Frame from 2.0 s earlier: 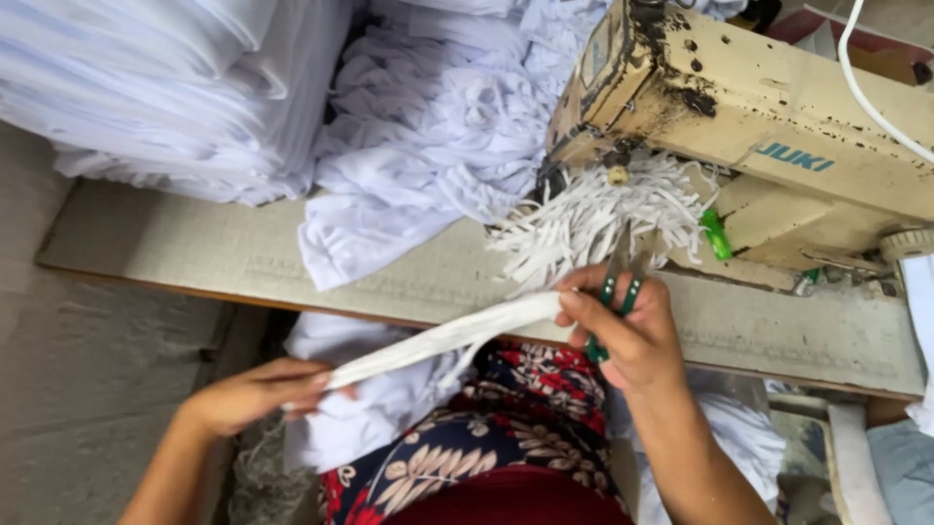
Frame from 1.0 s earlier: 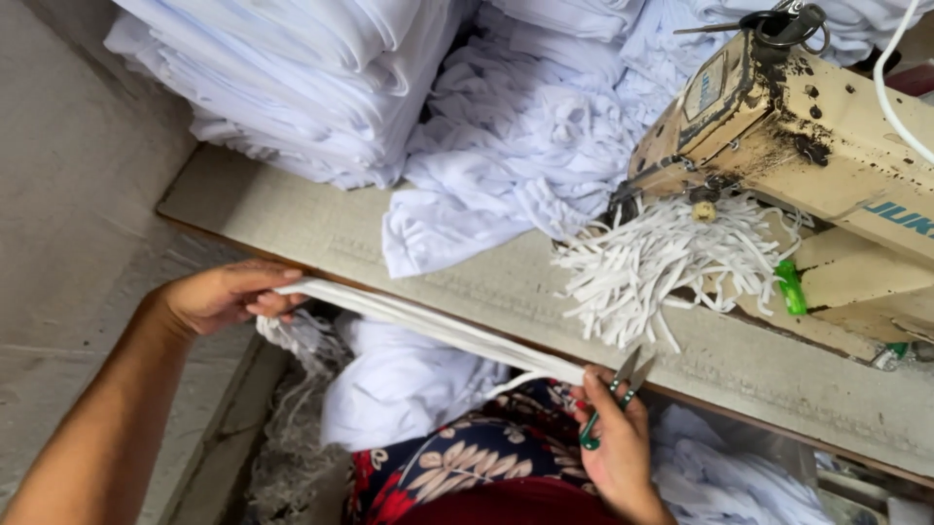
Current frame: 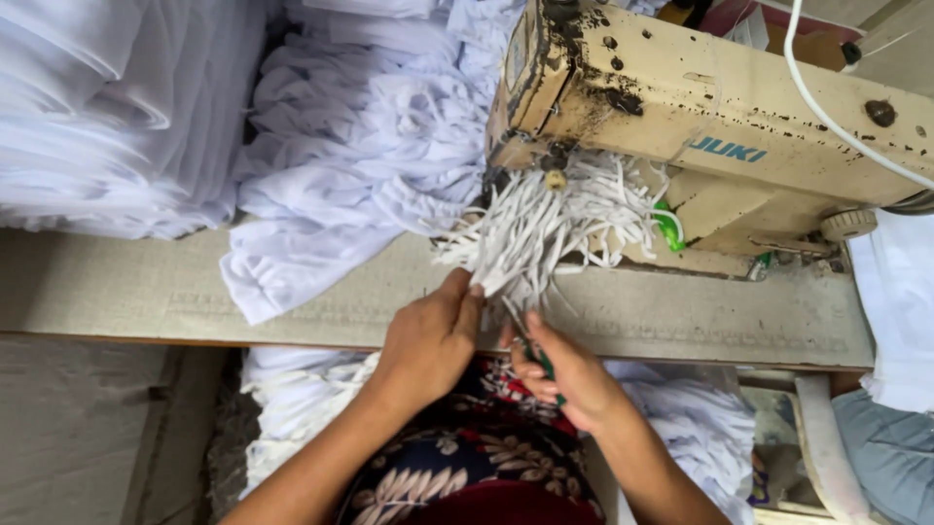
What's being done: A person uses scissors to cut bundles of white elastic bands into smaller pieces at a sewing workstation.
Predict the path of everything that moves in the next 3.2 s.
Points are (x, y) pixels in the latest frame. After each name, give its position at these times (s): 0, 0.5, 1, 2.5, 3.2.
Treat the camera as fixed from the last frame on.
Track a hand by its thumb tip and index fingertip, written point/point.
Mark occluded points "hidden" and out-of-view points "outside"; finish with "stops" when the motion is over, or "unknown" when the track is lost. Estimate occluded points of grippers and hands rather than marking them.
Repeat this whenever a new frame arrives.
green-handled thread snips: (534, 350) (520, 336) (501, 321) (398, 208) (341, 130)
bundle of long white elastic bands: (489, 284) (486, 293) (442, 328) (233, 405) (187, 340)
left hand: (479, 293)/(477, 282) (485, 310)/(485, 310) (450, 294)/(476, 300) outside (181, 370)/(156, 341)
right hand: (532, 302)/(513, 358) (492, 296)/(494, 324) (457, 340)/(472, 280) (339, 223)/(338, 225) (249, 177)/(250, 169)

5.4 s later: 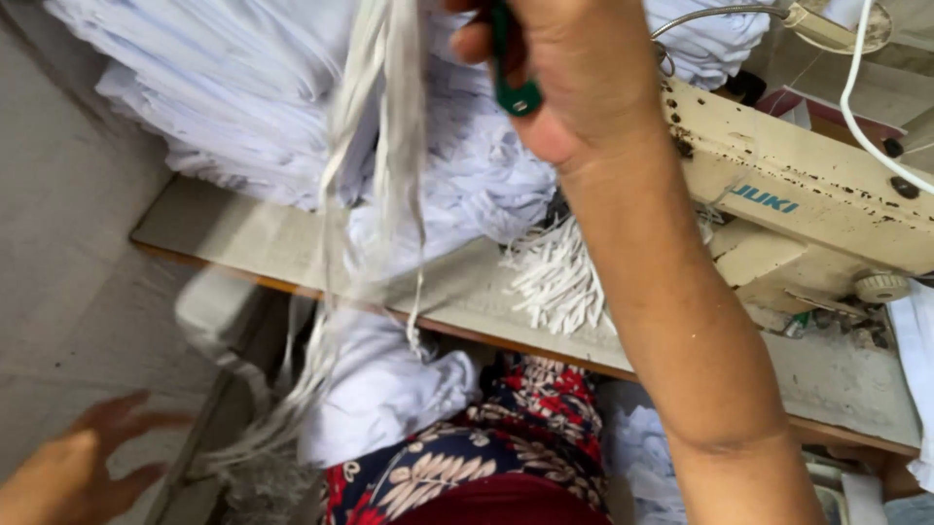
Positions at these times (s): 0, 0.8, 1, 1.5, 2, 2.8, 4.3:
green-handled thread snips: (508, 44) (605, 331) (565, 395) (568, 389) (571, 386) (583, 342) hidden
bundle of long white elastic bands: (365, 190) (420, 340) (397, 368) (414, 340) (410, 337) (553, 274) (546, 281)
left hand: (157, 460)/(178, 404) (271, 362)/(311, 382) (283, 342)/(272, 387) (294, 303)/(272, 326) (269, 309)/(298, 306) (554, 271)/(551, 274) (548, 281)/(538, 294)
right hand: outside (576, 319)/(575, 318) (542, 379)/(540, 373) (546, 370)/(550, 366) (547, 372)/(544, 366) (592, 302)/(560, 343) (552, 287)/(548, 316)

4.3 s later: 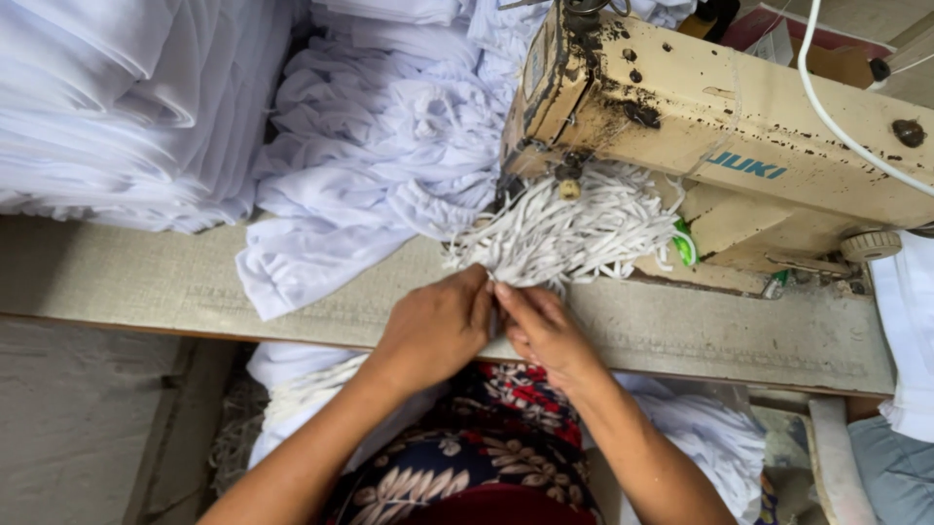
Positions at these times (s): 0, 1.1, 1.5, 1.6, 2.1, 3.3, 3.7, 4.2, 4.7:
green-handled thread snips: hidden (482, 285) (579, 383) (564, 391) (534, 390) (538, 382) (546, 377) (648, 312) (565, 339)
bundle of long white elastic bands: (490, 284) (398, 346) (398, 415) (379, 415) (338, 390) (341, 364) (360, 406) (541, 284) (514, 283)
left hand: (491, 287)/(484, 298) (409, 313)/(457, 277) (302, 455)/(297, 459) (246, 442)/(237, 473) (187, 397)/(161, 433) (171, 353)/(206, 341) (240, 383)/(271, 382) (464, 261)/(468, 283) (504, 270)/(505, 269)
right hand: (502, 283)/(502, 314) (417, 315)/(421, 296) (534, 382)/(530, 377) (523, 392)/(518, 385) (502, 380)/(501, 375) (506, 374)/(506, 366) (508, 395)/(507, 374) (606, 323)/(608, 300) (581, 288)/(542, 342)

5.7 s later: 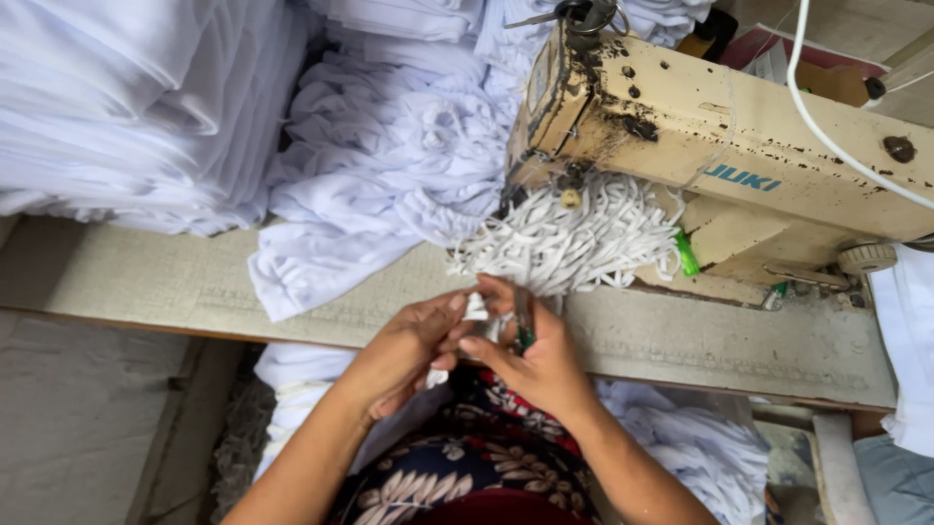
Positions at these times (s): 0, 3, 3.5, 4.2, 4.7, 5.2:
green-handled thread snips: (522, 324) (360, 254) (361, 256) (459, 285) (556, 388) (530, 402)
bundle of long white elastic bands: (467, 321) (299, 364) (271, 370) (335, 369) (368, 407) (343, 383)
right hand: (473, 333)/(487, 298) (298, 284)/(306, 269) (305, 291)/(312, 271) (401, 315)/(403, 304) (516, 388)/(512, 381) (500, 392)/(500, 382)

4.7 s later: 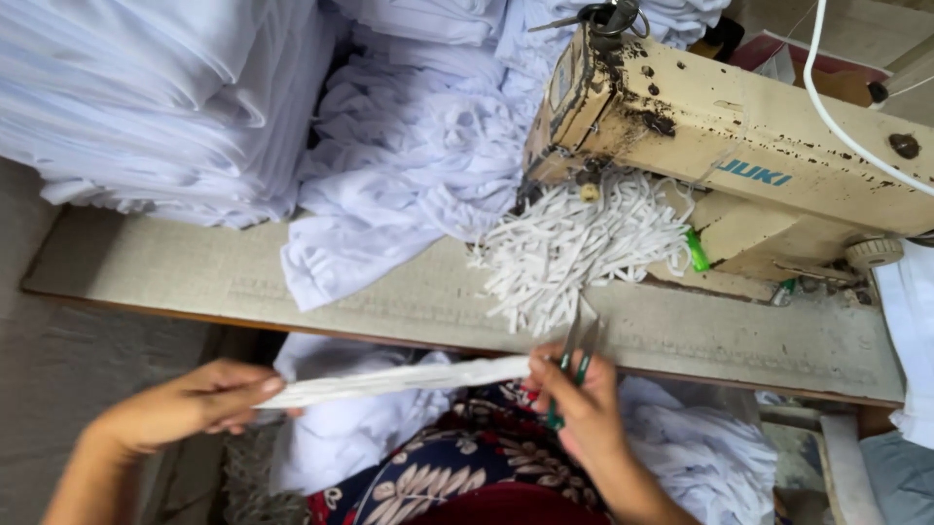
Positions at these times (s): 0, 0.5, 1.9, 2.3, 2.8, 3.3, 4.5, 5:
green-handled thread snips: (572, 365) (545, 383) (573, 341) (567, 345) (562, 321) (561, 339) (555, 376) (729, 262)
bundle of long white elastic bands: (394, 381) (366, 363) (538, 276) (403, 355) (510, 285) (505, 347) (367, 355) (551, 237)
left hand: (278, 388)/(303, 422) (236, 344)/(220, 369) (539, 276)/(534, 272) (545, 293)/(535, 299) (510, 276)/(524, 281) (510, 335)/(536, 339) (212, 331)/(222, 362) (531, 241)/(527, 235)
right hand: (534, 365)/(529, 359) (515, 374)/(515, 365) (582, 298)/(564, 355) (554, 289)/(545, 317) (560, 297)/(543, 302) (512, 348)/(510, 331) (524, 373)/(521, 369) (729, 246)/(711, 241)

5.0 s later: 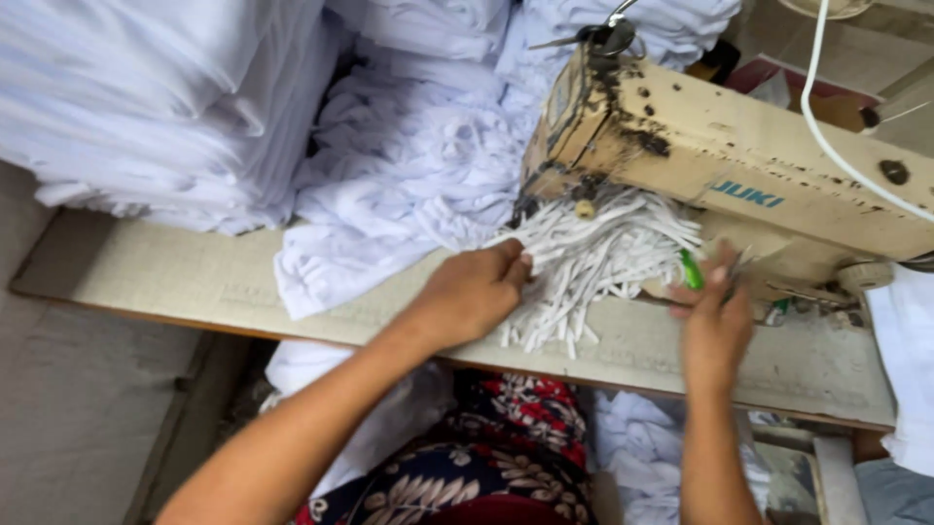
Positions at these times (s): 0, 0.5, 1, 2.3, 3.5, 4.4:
green-handled thread snips: (725, 284) (546, 351) (545, 340) (527, 257) (444, 373) (442, 389)
bundle of long white elastic bands: (547, 255) (526, 282) (525, 299) (402, 335) (408, 406) (400, 390)
left hand: (526, 259)/(523, 251) (524, 283)/(519, 289) (527, 299)/(526, 307) (381, 385)/(376, 374) (398, 394)/(398, 395) (388, 411)/(388, 402)
right hand: (726, 269)/(708, 262) (551, 311)/(524, 345) (541, 294)/(530, 324) (483, 256)/(481, 250) (412, 384)/(421, 381) (409, 385)/(418, 381)

